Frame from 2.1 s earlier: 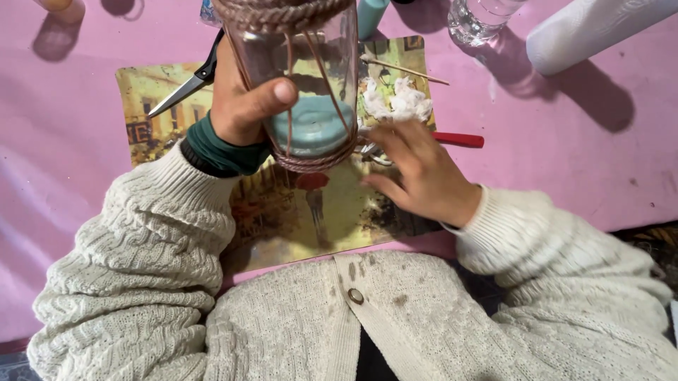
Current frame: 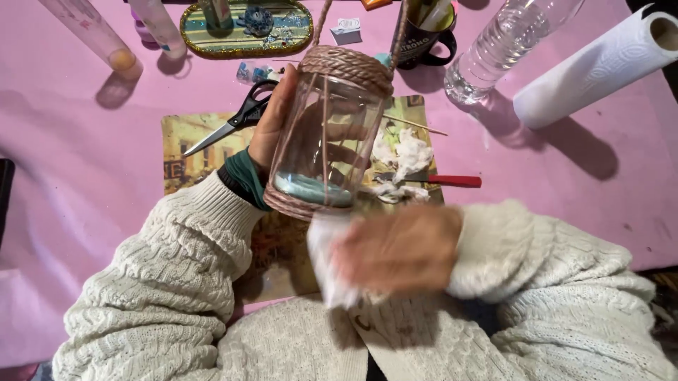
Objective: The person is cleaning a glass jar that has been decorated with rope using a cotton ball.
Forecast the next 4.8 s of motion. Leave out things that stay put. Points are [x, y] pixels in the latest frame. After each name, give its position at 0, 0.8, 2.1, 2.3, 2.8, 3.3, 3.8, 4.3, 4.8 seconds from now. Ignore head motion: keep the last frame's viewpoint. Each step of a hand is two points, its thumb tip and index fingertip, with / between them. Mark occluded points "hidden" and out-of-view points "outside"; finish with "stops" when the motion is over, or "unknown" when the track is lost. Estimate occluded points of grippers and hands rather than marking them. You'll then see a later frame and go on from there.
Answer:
rope-decorated glass jar: [326, 135] [330, 141] [337, 156] [351, 163] [354, 136] [355, 139] [335, 106] [328, 104] [320, 109]
folded white paper towel piece: [331, 257] [321, 119] hidden hidden [396, 88] [337, 173] [455, 155] [442, 145] [439, 148]
large white cotton wad: [405, 151] [405, 151] [405, 151] [405, 151] [405, 151] [405, 151] [405, 151] [405, 151] [379, 154]
left hand: [290, 70]/[360, 87] [295, 83]/[333, 80] [295, 89]/[370, 101] [305, 97]/[374, 136] [323, 120]/[351, 106] [330, 129]/[364, 121] [304, 74]/[360, 83] [293, 83]/[334, 70] [279, 85]/[320, 67]
right hand: [353, 238]/[361, 257] [326, 155]/[315, 142] [415, 84]/[399, 92] [444, 84]/[413, 92] [421, 103]/[401, 92] [337, 182]/[337, 180] [478, 139]/[459, 130] [436, 171]/[428, 166] [384, 157]/[386, 158]

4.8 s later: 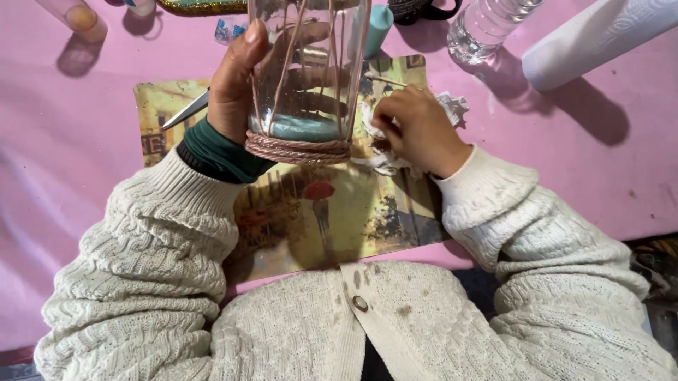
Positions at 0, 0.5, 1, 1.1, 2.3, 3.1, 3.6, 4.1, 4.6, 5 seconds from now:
rope-decorated glass jar: [307, 66] [311, 70] [319, 67] [323, 71] [336, 92] [340, 96] [346, 104] [336, 88] [337, 92] [338, 84]
small white cotton ball: [403, 166] [403, 166] [388, 158] [384, 161] [378, 44] [345, 116] [326, 157] [424, 23] [375, 47] [442, 70]
large white cotton wad: [376, 119] [410, 115] [399, 116] stops
left hand: [255, 33]/[306, 14] [260, 35]/[286, 34] [275, 44]/[333, 28] [280, 49]/[339, 38] [309, 74]/[349, 61] [317, 81]/[356, 71] [320, 80]/[349, 80] [310, 70]/[354, 49] [314, 64]/[348, 56] [304, 52]/[351, 37]
right hand: [381, 123]/[383, 124] [424, 115]/[421, 110] [403, 163]/[403, 155] [401, 164]/[403, 160] [362, 64]/[367, 56] [349, 120]/[343, 120] [363, 148]/[349, 158] [424, 45]/[407, 55] [377, 75]/[367, 72] [439, 65]/[437, 70]

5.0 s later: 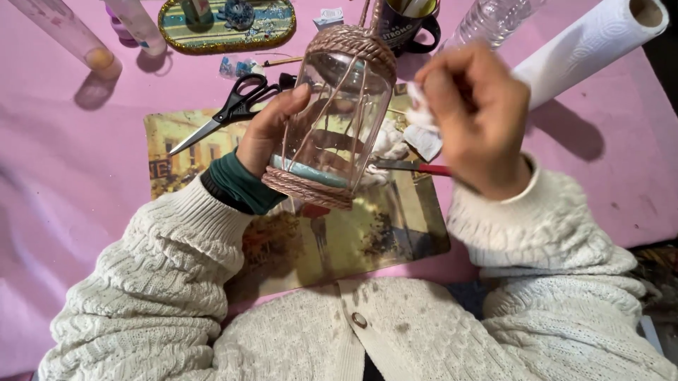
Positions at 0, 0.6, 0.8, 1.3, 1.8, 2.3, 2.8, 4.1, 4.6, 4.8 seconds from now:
rope-decorated glass jar: [332, 117] [330, 128] [323, 120] [328, 125] [322, 111] [331, 116] [330, 117] [315, 106] [319, 110] [321, 110]
small white cotton ball: [418, 104] [400, 121] [391, 157] [393, 143] [402, 134] [347, 125] [327, 163] [370, 179] [372, 172] [375, 169]
left hand: [301, 92]/[342, 78] [314, 139]/[332, 79] [303, 135]/[328, 77] [311, 143]/[332, 76] [295, 115]/[332, 84] [312, 108]/[343, 117] [318, 110]/[329, 120] [323, 110]/[310, 71] [325, 112]/[312, 80] [327, 114]/[314, 81]
right hand: [417, 99]/[415, 104] [365, 117]/[395, 116] [369, 141]/[390, 139] [368, 128]/[396, 128] [383, 139]/[397, 128] [353, 143]/[346, 139] [334, 160]/[324, 164] [344, 154]/[370, 161] stops

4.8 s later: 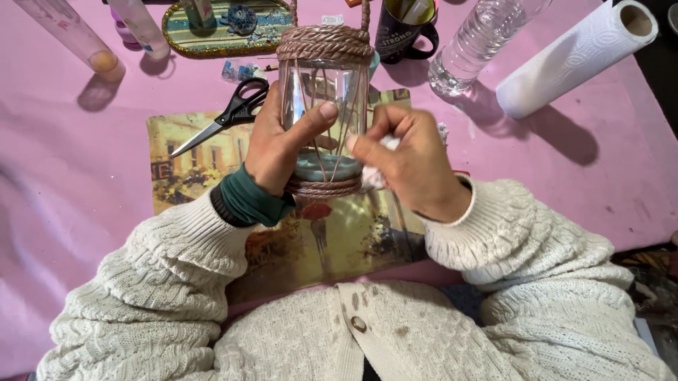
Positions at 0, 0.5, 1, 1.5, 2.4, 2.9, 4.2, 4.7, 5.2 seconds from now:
rope-decorated glass jar: [324, 111] [324, 111] [322, 110] [322, 109] [334, 116] [338, 129] [326, 110] [322, 102] [318, 91]
small white cotton ball: [377, 169] [376, 170] [375, 171] [372, 179] [323, 185] [375, 89] [329, 137] [352, 142] [379, 148]
left hand: [331, 115]/[317, 82] [334, 99]/[314, 83] [331, 95]/[310, 85] [331, 95]/[314, 86] [323, 110]/[342, 101] [326, 111]/[349, 109] [302, 78]/[315, 102] [285, 68]/[319, 69] [270, 64]/[312, 37]
right hand: [351, 152]/[374, 157] [347, 149]/[362, 154] [348, 147]/[362, 151] [346, 152]/[362, 157] [356, 181]/[355, 177] [374, 118]/[371, 114] [333, 143]/[337, 143] [385, 113]/[387, 114] [376, 157]/[377, 151]

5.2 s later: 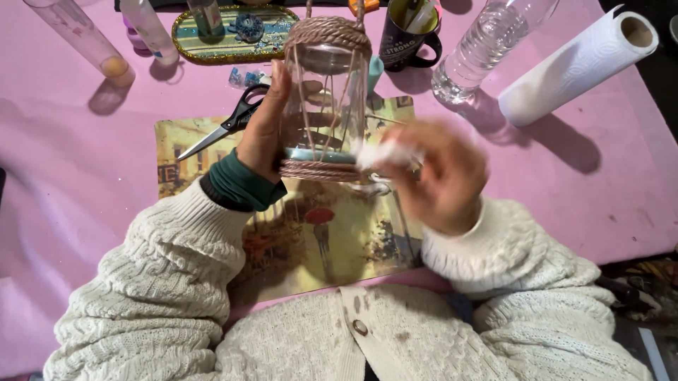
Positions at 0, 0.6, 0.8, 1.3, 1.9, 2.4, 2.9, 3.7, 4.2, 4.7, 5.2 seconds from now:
rope-decorated glass jar: [324, 101] [337, 118] [335, 120] [334, 130] [359, 154] [356, 139] [350, 138] [348, 127] [351, 130] [336, 112] [326, 107]
small white cotton ball: [383, 156] [361, 121] [363, 110] [445, 56] [436, 62] [402, 76] [372, 89] [377, 106] [354, 165] [402, 133] [353, 209]
left hand: [279, 75]/[319, 49] [319, 97]/[346, 102] [313, 101]/[342, 102] [292, 104]/[354, 104] [315, 126]/[375, 137] [322, 130]/[353, 119] [327, 131]/[354, 124] [310, 104]/[357, 110] [310, 103]/[353, 115] [298, 89]/[350, 90] [272, 77]/[353, 93]
right hand: [380, 165]/[381, 159] [372, 136]/[354, 137] [374, 132]/[352, 131] [442, 55]/[456, 46] [439, 60]/[443, 51] [372, 145]/[353, 150] [391, 105]/[372, 106] [396, 120]/[375, 123] [377, 172]/[359, 162] [414, 151]/[416, 167] [380, 216]/[362, 220]

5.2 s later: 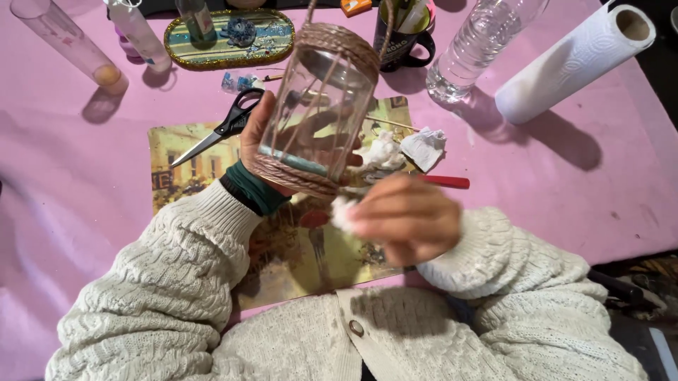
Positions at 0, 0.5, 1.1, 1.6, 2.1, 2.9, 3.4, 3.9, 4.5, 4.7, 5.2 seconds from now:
rope-decorated glass jar: [318, 111] [333, 122] [337, 140] [337, 139] [331, 122] [348, 130] [360, 112] [312, 90] [315, 91] [322, 99] [323, 99]
small white cotton ball: [345, 215] [375, 123] [417, 151] [404, 141] [329, 175] hidden hidden [425, 164] [416, 87] [446, 75] [369, 99]
left hand: [263, 82]/[346, 96] [283, 109]/[340, 98] [305, 140]/[353, 111] [314, 143]/[348, 106] [307, 121]/[336, 92] [356, 180]/[319, 73] [254, 89]/[320, 89] [264, 114]/[237, 70] [299, 139]/[237, 82] [313, 153]/[249, 92] [320, 159]/[251, 93]
right hand: [372, 222]/[355, 225] [377, 135]/[381, 126] [386, 147]/[389, 143] [367, 153]/[384, 163] [342, 188]/[332, 180] [401, 163]/[387, 135] [439, 137]/[436, 125] [419, 174]/[406, 148] [406, 90]/[408, 36] [412, 60]/[439, 64] [371, 104]/[365, 89]

